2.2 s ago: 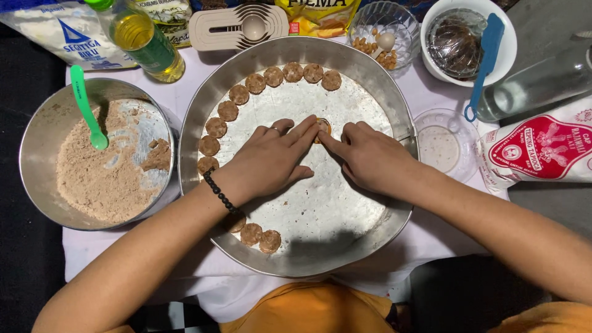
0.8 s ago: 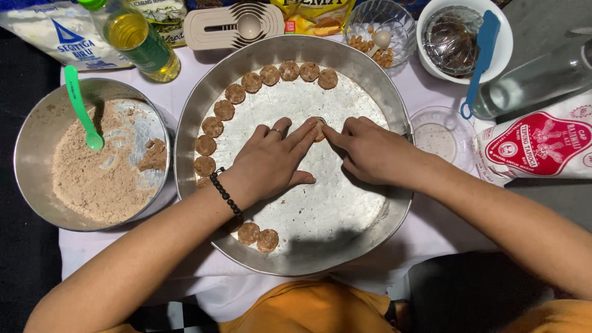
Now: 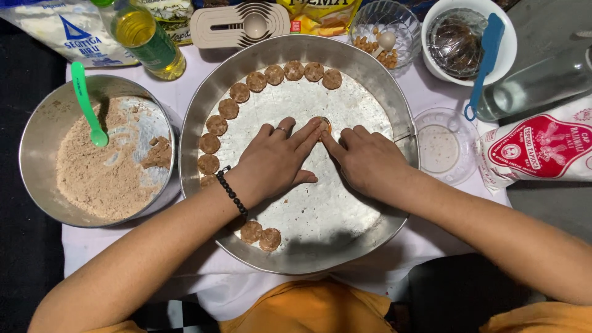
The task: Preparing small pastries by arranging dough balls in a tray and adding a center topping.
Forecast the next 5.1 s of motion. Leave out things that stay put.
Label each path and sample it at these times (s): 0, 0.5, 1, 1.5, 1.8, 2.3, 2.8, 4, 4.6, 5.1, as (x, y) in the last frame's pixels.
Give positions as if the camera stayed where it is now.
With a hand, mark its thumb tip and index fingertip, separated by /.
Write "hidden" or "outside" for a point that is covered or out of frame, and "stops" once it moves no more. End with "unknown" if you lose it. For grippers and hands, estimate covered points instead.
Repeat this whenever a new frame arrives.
left hand: (316, 182)/(317, 127) (313, 181)/(316, 126) (298, 146)/(301, 133) (313, 170)/(319, 123) (318, 173)/(321, 124) (318, 176)/(319, 124) (320, 177)/(317, 126) (328, 177)/(320, 131) (323, 178)/(317, 128) (310, 158)/(310, 114)
right hand: (343, 159)/(326, 129) (343, 158)/(322, 129) (340, 151)/(313, 122) (345, 149)/(324, 131) (351, 143)/(329, 127) (347, 146)/(326, 124) (346, 150)/(323, 125) (330, 160)/(313, 120) (334, 156)/(315, 118) (342, 145)/(324, 111)

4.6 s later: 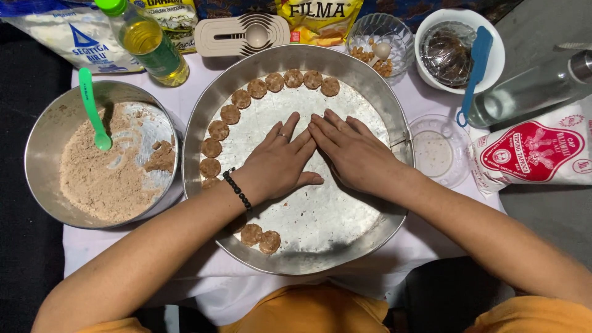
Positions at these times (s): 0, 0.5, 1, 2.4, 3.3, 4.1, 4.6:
left hand: (322, 183)/(316, 135) (309, 164)/(310, 121) (312, 173)/(311, 126) (290, 130)/(283, 120) (160, 149)/(154, 145) (294, 139)/(289, 119) (316, 132)/(314, 118)
right hand: (332, 161)/(314, 124) (341, 151)/(323, 118) (337, 153)/(318, 123) (334, 137)/(321, 105) (325, 144)/(306, 113) (310, 154)/(303, 126) (327, 142)/(330, 128)

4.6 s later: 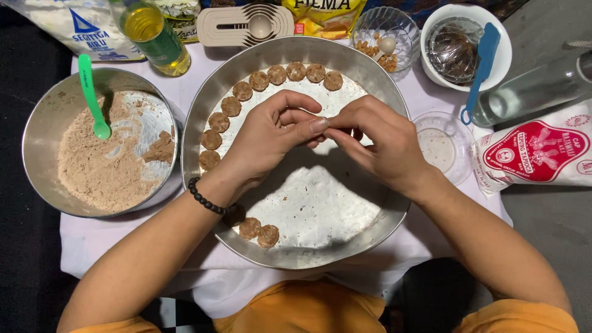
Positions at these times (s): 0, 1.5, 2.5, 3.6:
left hand: (319, 124)/(317, 110) (299, 124)/(298, 119) (302, 143)/(304, 136) (296, 125)/(299, 122)
right hand: (330, 134)/(333, 120) (319, 156)/(319, 150) (323, 132)/(322, 124) (323, 137)/(313, 124)

